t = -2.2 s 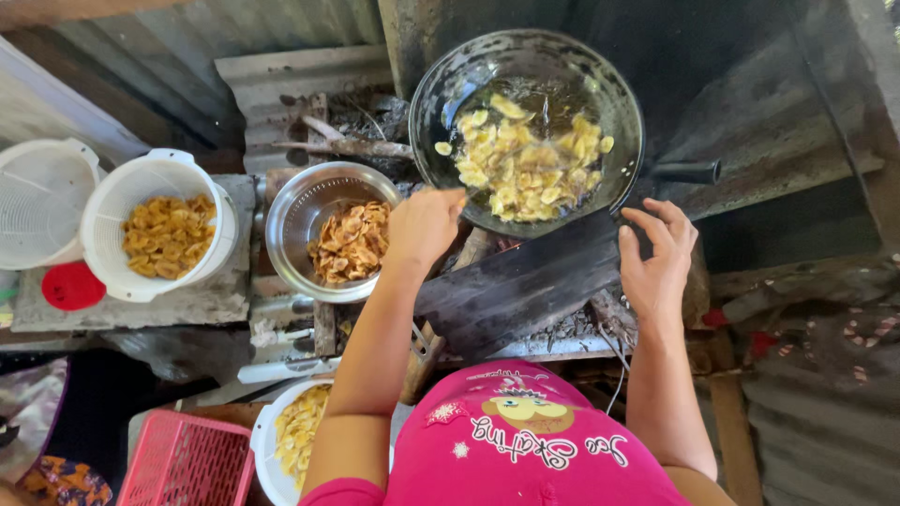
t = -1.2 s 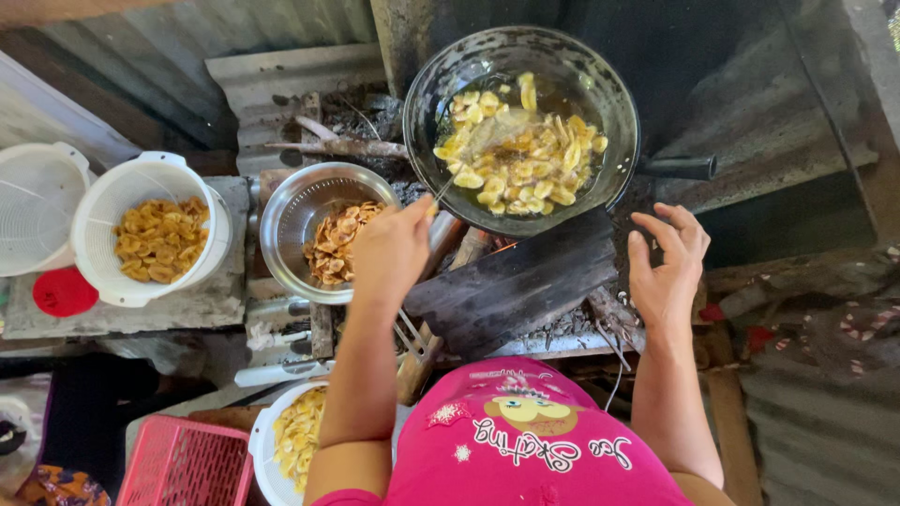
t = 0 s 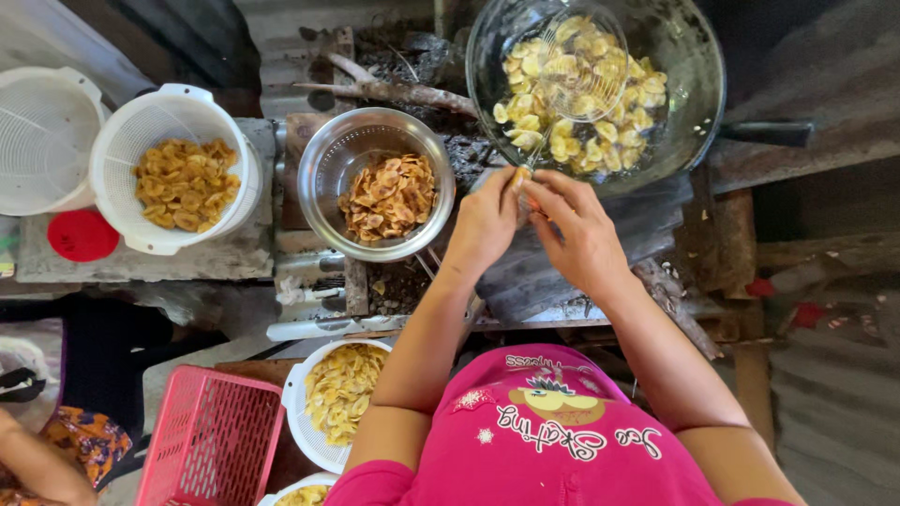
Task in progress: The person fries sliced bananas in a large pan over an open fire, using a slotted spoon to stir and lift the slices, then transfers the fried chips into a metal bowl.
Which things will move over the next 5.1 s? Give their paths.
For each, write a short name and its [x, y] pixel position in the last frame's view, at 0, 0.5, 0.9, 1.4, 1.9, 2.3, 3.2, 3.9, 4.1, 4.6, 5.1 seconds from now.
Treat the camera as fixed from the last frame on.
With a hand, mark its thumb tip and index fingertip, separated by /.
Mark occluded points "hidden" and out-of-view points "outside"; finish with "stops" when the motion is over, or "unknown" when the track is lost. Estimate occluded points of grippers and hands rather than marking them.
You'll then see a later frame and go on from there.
wire skimmer spoon with wooden handle: [551, 124] [489, 86] [547, 77] [526, 69] [510, 29] [565, 74] [508, 66] [550, 90] [549, 101] [578, 116] [550, 111]
left hand: [517, 182]/[518, 166] [455, 139]/[458, 115] [481, 150]/[490, 123] [475, 116]/[476, 95] [450, 64]/[456, 42] [469, 88]/[496, 66] [425, 93]/[437, 66] [482, 164]/[497, 132] [480, 173]/[497, 149] [503, 200]/[517, 157] [479, 179]/[498, 147]
right hand: [536, 217]/[529, 186] [683, 189]/[679, 171] [720, 201]/[720, 187] [722, 206]/[727, 185] [722, 204]/[725, 183] [728, 207]/[734, 186] [720, 202]/[723, 181] [704, 203]/[709, 180] [699, 199]/[703, 176] [696, 202]/[701, 180] [688, 205]/[692, 183]

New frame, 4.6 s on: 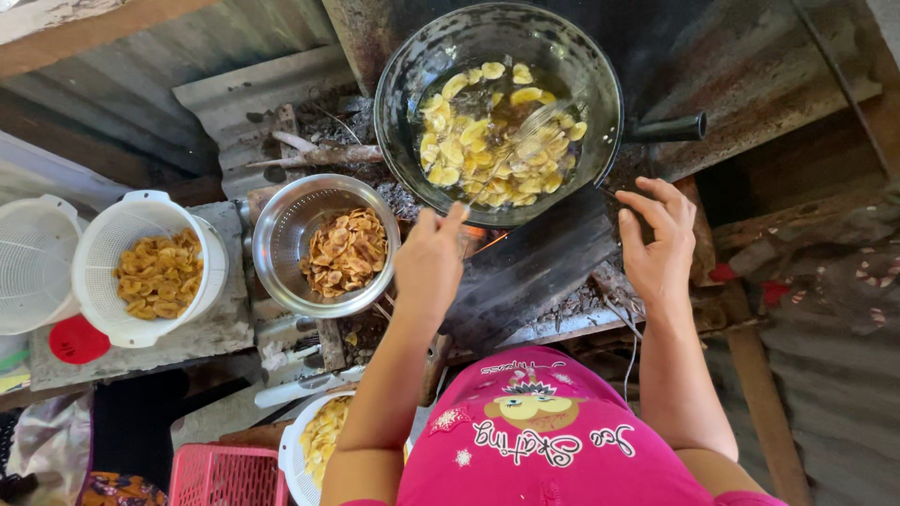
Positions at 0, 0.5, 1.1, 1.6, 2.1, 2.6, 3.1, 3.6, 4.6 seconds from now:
wire skimmer spoon with wooden handle: [503, 157] [479, 157] [433, 182] [475, 153] [454, 158] [453, 141] [547, 63] [597, 102] [584, 143]
left hand: [454, 244]/[458, 203] [429, 229]/[440, 197] [390, 226]/[386, 221] [427, 231]/[431, 202] [412, 241]/[416, 206] [428, 229]/[432, 208] [527, 251]/[521, 211] [477, 215]/[475, 190] [452, 221]/[458, 204]
right hand: [625, 214]/[623, 194] [620, 218]/[617, 198] [618, 210]/[615, 191] [615, 205]/[613, 187] [623, 213]/[620, 193] [461, 242]/[449, 235] [626, 129]/[617, 116] [649, 139]/[649, 134] [641, 154]/[650, 150]

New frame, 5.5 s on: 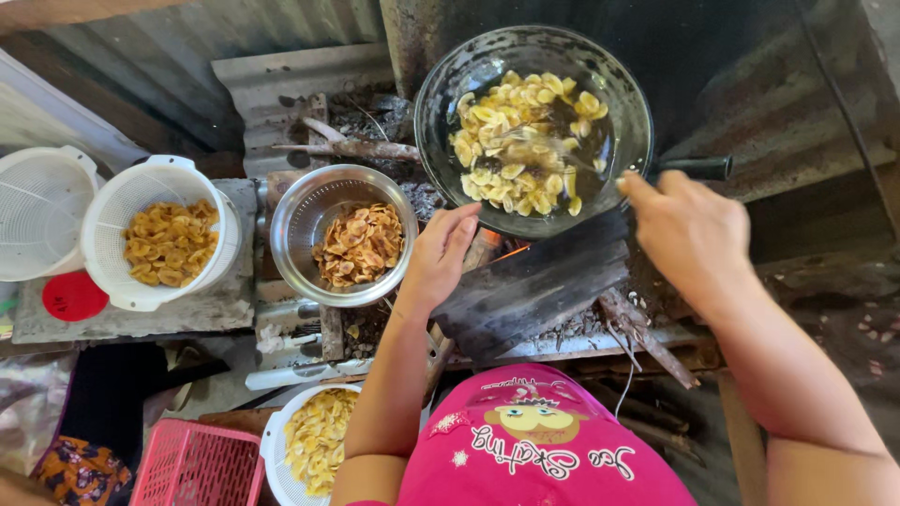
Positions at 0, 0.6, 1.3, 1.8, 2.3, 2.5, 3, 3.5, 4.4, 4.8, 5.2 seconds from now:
wire skimmer spoon with wooden handle: [568, 160] [557, 162] [516, 183] [470, 138] [479, 143] [478, 139] [507, 124] [506, 167] [500, 177] [491, 162] [496, 162]
left hand: [469, 222]/[476, 206] [569, 227]/[583, 229] [485, 239]/[485, 251] [429, 188]/[440, 171] [423, 191]/[440, 167] [415, 188]/[426, 162] [448, 160]/[456, 133] [443, 211]/[469, 187] [470, 228]/[460, 216] [453, 212]/[443, 202] [450, 219]/[457, 199]
right hand: [644, 201]/[626, 180] [617, 217]/[624, 204] [601, 248]/[620, 203] [610, 238]/[626, 194] [653, 211]/[651, 196] [662, 207]/[660, 192] [662, 210]/[659, 197] [649, 214]/[647, 199] [649, 208]/[647, 187] [658, 207]/[650, 188] [648, 197]/[641, 181]

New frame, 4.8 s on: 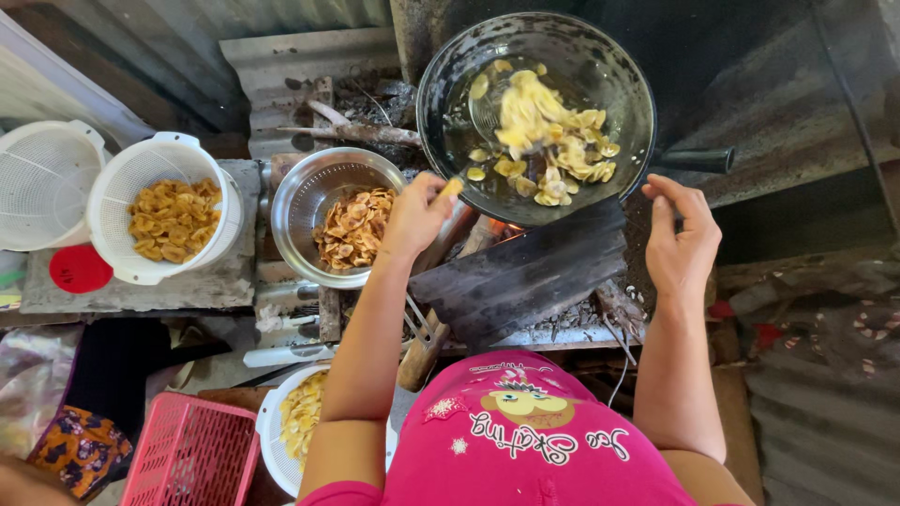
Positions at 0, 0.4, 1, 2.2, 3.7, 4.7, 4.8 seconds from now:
wire skimmer spoon with wooden handle: [495, 146] [499, 145] [519, 152] [502, 123] [526, 139] [537, 158] [524, 154]
left hand: [454, 196]/[445, 186] [451, 202]/[458, 182] [476, 207]/[492, 175] [424, 151]/[435, 133] [467, 190]/[484, 171] [455, 182]/[483, 169] [450, 191]/[473, 175]
right hand: [662, 198]/[655, 178] [653, 186]/[647, 170] [656, 188]/[660, 163] [669, 213]/[666, 188] [651, 221]/[633, 198] [664, 205]/[646, 180] [663, 205]/[645, 179]

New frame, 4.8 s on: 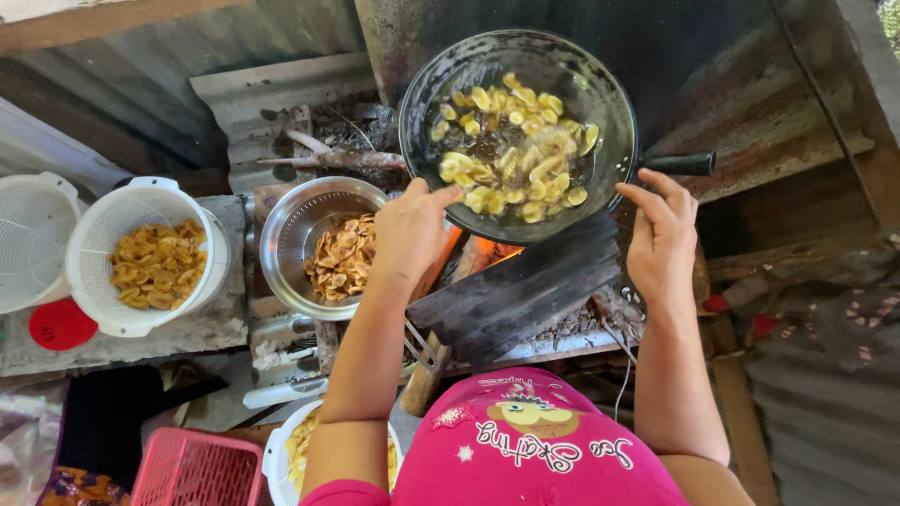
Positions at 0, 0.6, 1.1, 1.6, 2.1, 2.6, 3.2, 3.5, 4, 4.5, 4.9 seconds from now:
wire skimmer spoon with wooden handle: [506, 171] [489, 132] [463, 189] [474, 162] [478, 155] [478, 162] [466, 176] [479, 200] [406, 130] [483, 170] [477, 182]
left hand: [439, 214]/[460, 196] [438, 148]/[447, 124] [403, 220]/[424, 210] [443, 219]/[441, 204] [449, 212]/[451, 195] [444, 216]/[443, 203] [422, 225]/[421, 214] [449, 235]/[447, 223] [390, 177]/[386, 174] [442, 218]/[442, 212] [442, 229]/[444, 212]
right hand: [644, 209]/[624, 185] [647, 207]/[623, 184] [649, 203]/[628, 180] [637, 202]/[616, 181] [640, 217]/[624, 195] [635, 224]/[624, 196] [614, 221]/[595, 196] [605, 212]/[588, 199] [609, 218]/[600, 203] [620, 213]/[608, 198] [616, 212]/[605, 193]

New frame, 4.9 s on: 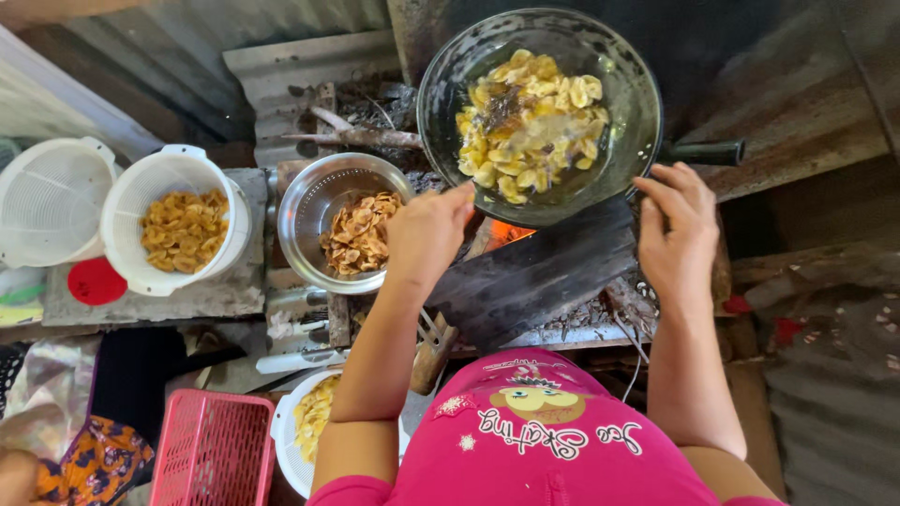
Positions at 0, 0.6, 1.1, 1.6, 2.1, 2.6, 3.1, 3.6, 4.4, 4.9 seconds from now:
wire skimmer spoon with wooden handle: [506, 160] [467, 105] [496, 162] [497, 168] [494, 182] [446, 100] [507, 133] [499, 158] [511, 166] [515, 192]
left hand: [467, 206]/[470, 189] [431, 104]/[428, 96] [438, 185]/[434, 196] [460, 212]/[466, 198] [453, 231]/[455, 216] [424, 139]/[426, 131] [473, 165]/[474, 160] [471, 207]/[472, 190] [482, 221]/[482, 207] [465, 236]/[467, 227]
right hand: [652, 199]/[642, 178] [669, 220]/[660, 198] [669, 213]/[656, 190] [653, 211]/[639, 190] [659, 211]/[647, 189] [661, 215]/[647, 191] [663, 211]/[649, 188] [662, 206]/[647, 185] [658, 201]/[649, 177] [652, 203]/[638, 186]

